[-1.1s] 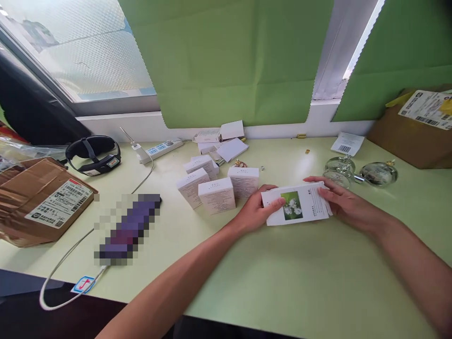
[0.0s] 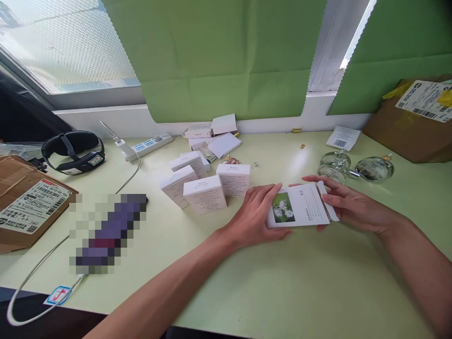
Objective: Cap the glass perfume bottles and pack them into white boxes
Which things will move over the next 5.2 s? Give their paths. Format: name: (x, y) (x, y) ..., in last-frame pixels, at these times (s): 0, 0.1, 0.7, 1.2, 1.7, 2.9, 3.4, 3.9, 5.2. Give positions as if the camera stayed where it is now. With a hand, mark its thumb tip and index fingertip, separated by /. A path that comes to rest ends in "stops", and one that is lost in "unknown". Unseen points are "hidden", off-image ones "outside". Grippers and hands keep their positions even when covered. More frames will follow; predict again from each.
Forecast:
white perfume box with flower picture: (299, 205) (299, 206) (300, 207) (300, 208) (301, 209) (303, 218) (300, 207) (273, 172) (300, 162)
round clear glass perfume bottle: (333, 173) (333, 173) (333, 173) (333, 173) (333, 173) (333, 173) (333, 173) (333, 173) (307, 181)
left hand: (289, 235)/(284, 186) (289, 233)/(284, 186) (292, 236)/(286, 185) (293, 237)/(290, 187) (294, 240)/(291, 188) (295, 248)/(297, 197) (287, 226)/(300, 205) (278, 215)/(283, 192) (238, 186)/(249, 166)
right hand: (320, 197)/(304, 180) (320, 198)/(304, 181) (321, 200)/(304, 183) (323, 203)/(302, 179) (328, 196)/(296, 179) (336, 224)/(290, 193) (312, 200)/(296, 188) (367, 158)/(370, 175) (310, 182)/(316, 181)

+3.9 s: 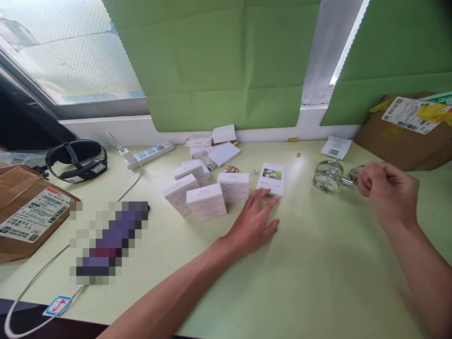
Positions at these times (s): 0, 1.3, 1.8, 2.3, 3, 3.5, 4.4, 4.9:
white perfume box with flower picture: (271, 180) (296, 171) stops
round clear glass perfume bottle: (326, 184) (307, 189) (303, 194) (296, 197) (289, 204) (290, 204) (280, 210) (278, 206)
white box with printed text: (234, 187) (239, 190) (252, 145) (247, 151) stops
small silver spray nozzle: (254, 173) (254, 173) (254, 173) (254, 173) hidden hidden (280, 205) (287, 198)
left hand: (277, 221)/(281, 199) (238, 194)/(249, 174) (253, 145)/(259, 133) (250, 153)/(253, 141) (260, 179)/(259, 172) (268, 176)/(264, 172) (277, 212)/(285, 198) (273, 210)/(270, 189)
right hand: (357, 167)/(362, 183) (306, 190)/(312, 189) (301, 194)/(306, 193) (293, 201)/(295, 197) (288, 206)/(287, 199) (289, 206)/(286, 198) (281, 212)/(275, 201) (292, 204)/(285, 194)

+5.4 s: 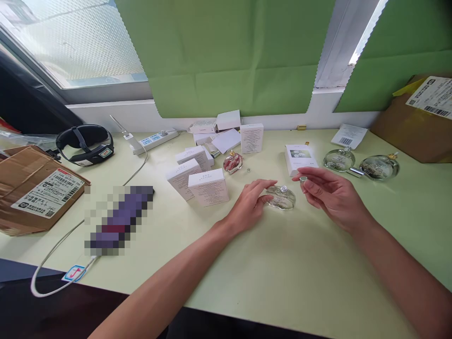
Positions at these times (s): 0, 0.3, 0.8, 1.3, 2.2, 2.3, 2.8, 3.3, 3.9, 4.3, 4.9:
round clear glass perfume bottle: (280, 198) (280, 198) (278, 199) (273, 197) (280, 207) (280, 207) (283, 203) (282, 200) (276, 197) stops
small silver spray nozzle: (303, 179) (298, 183) (291, 184) (289, 194) (287, 194) (287, 194) (287, 192) (289, 190) (280, 187) hidden hidden
left hand: (271, 195)/(279, 184) (288, 211)/(280, 181) (284, 211)/(286, 182) (281, 203)/(279, 177) (290, 223)/(288, 182) (291, 223)/(288, 183) (286, 220)/(286, 182) (283, 211)/(281, 181) (279, 201)/(281, 177) stops
right hand: (305, 183)/(299, 174) (300, 185)/(296, 180) (292, 190)/(293, 180) (287, 199)/(290, 193) (284, 198)/(286, 192) (284, 199)/(286, 191) (290, 195)/(285, 187) (290, 210)/(289, 177) (289, 204)/(278, 183) stops

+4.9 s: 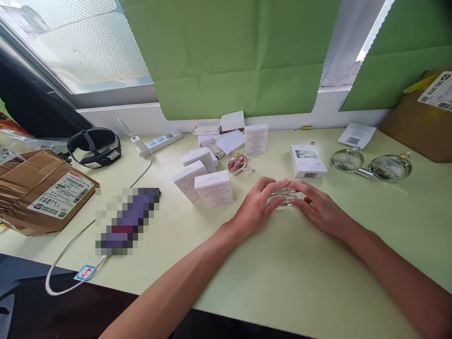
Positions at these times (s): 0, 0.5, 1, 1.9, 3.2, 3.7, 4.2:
left hand: (283, 200)/(291, 182) (284, 201)/(290, 182) (272, 192)/(270, 175) (257, 188)/(262, 171) (287, 190)/(286, 181) (285, 184)/(288, 182) (284, 185)/(288, 181)
right hand: (294, 202)/(283, 182) (293, 201)/(281, 183) (285, 203)/(290, 173) (284, 198)/(282, 189) (288, 199)/(286, 176) (288, 199)/(282, 182) (287, 198)/(284, 182)

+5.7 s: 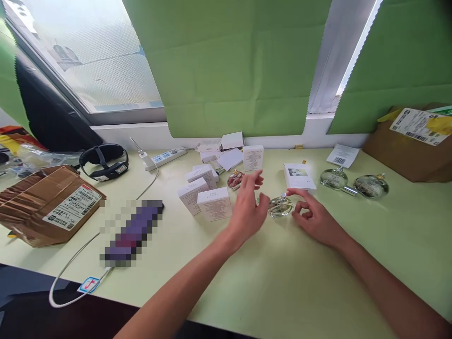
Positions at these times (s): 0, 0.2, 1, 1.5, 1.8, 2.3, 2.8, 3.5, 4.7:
round clear glass perfume bottle: (280, 206) (280, 206) (279, 206) (278, 211) (285, 210) (282, 213) (280, 212) (280, 213) (326, 181)
small silver spray nozzle: (284, 196) (283, 195) (284, 197) (286, 198) (259, 200) stops
silver cylindrical bottle cap: (350, 190) (349, 192) (345, 197) (297, 190) (295, 191) (287, 203) (287, 204) (287, 204) (347, 168)
left hand: (266, 197)/(268, 175) (277, 218)/(275, 197) (274, 213)/(277, 201) (284, 224)/(279, 202) (285, 226)/(283, 197) (285, 220)/(284, 199) (283, 220)/(282, 193) (282, 219)/(282, 193) (294, 180)/(287, 172)
right hand: (292, 212)/(286, 193) (325, 194)/(318, 191) (340, 199)/(339, 194) (300, 195)/(298, 182) (299, 197)/(296, 184) (291, 207)/(284, 196) (291, 219)/(284, 195) (292, 217)/(284, 195) (332, 183)/(346, 158)

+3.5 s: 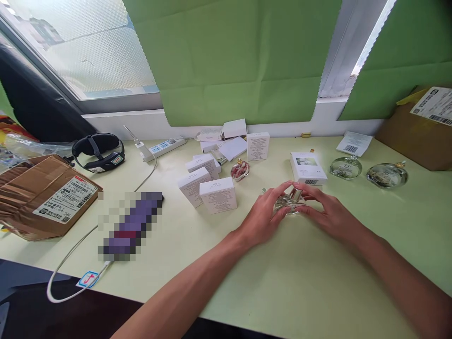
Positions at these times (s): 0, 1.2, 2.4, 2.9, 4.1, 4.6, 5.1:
white perfume box with flower picture: (308, 168) (308, 166) (291, 199) (286, 195) (263, 190) (278, 201) (302, 240)
round clear glass perfume bottle: (290, 203) (345, 167) (298, 164) (300, 156) stops
silver cylindrical bottle cap: (296, 194) (369, 153) (301, 151) (304, 149) stops
plain white cardboard box insert: (233, 148) (233, 148) (233, 148) (233, 148) (217, 145) (327, 146) (352, 183)
left hand: (289, 210)/(290, 182) (302, 168)/(294, 161) (292, 232)/(282, 174) (296, 229)/(273, 172) (283, 213)/(249, 172) (276, 196)/(268, 173) (292, 213)/(287, 195)
right hand: (300, 207)/(292, 184) (346, 171)/(364, 143) (298, 163)/(301, 144) (317, 142)/(320, 122) (227, 149)/(210, 133) (356, 135)/(352, 115) (371, 164)/(340, 159)

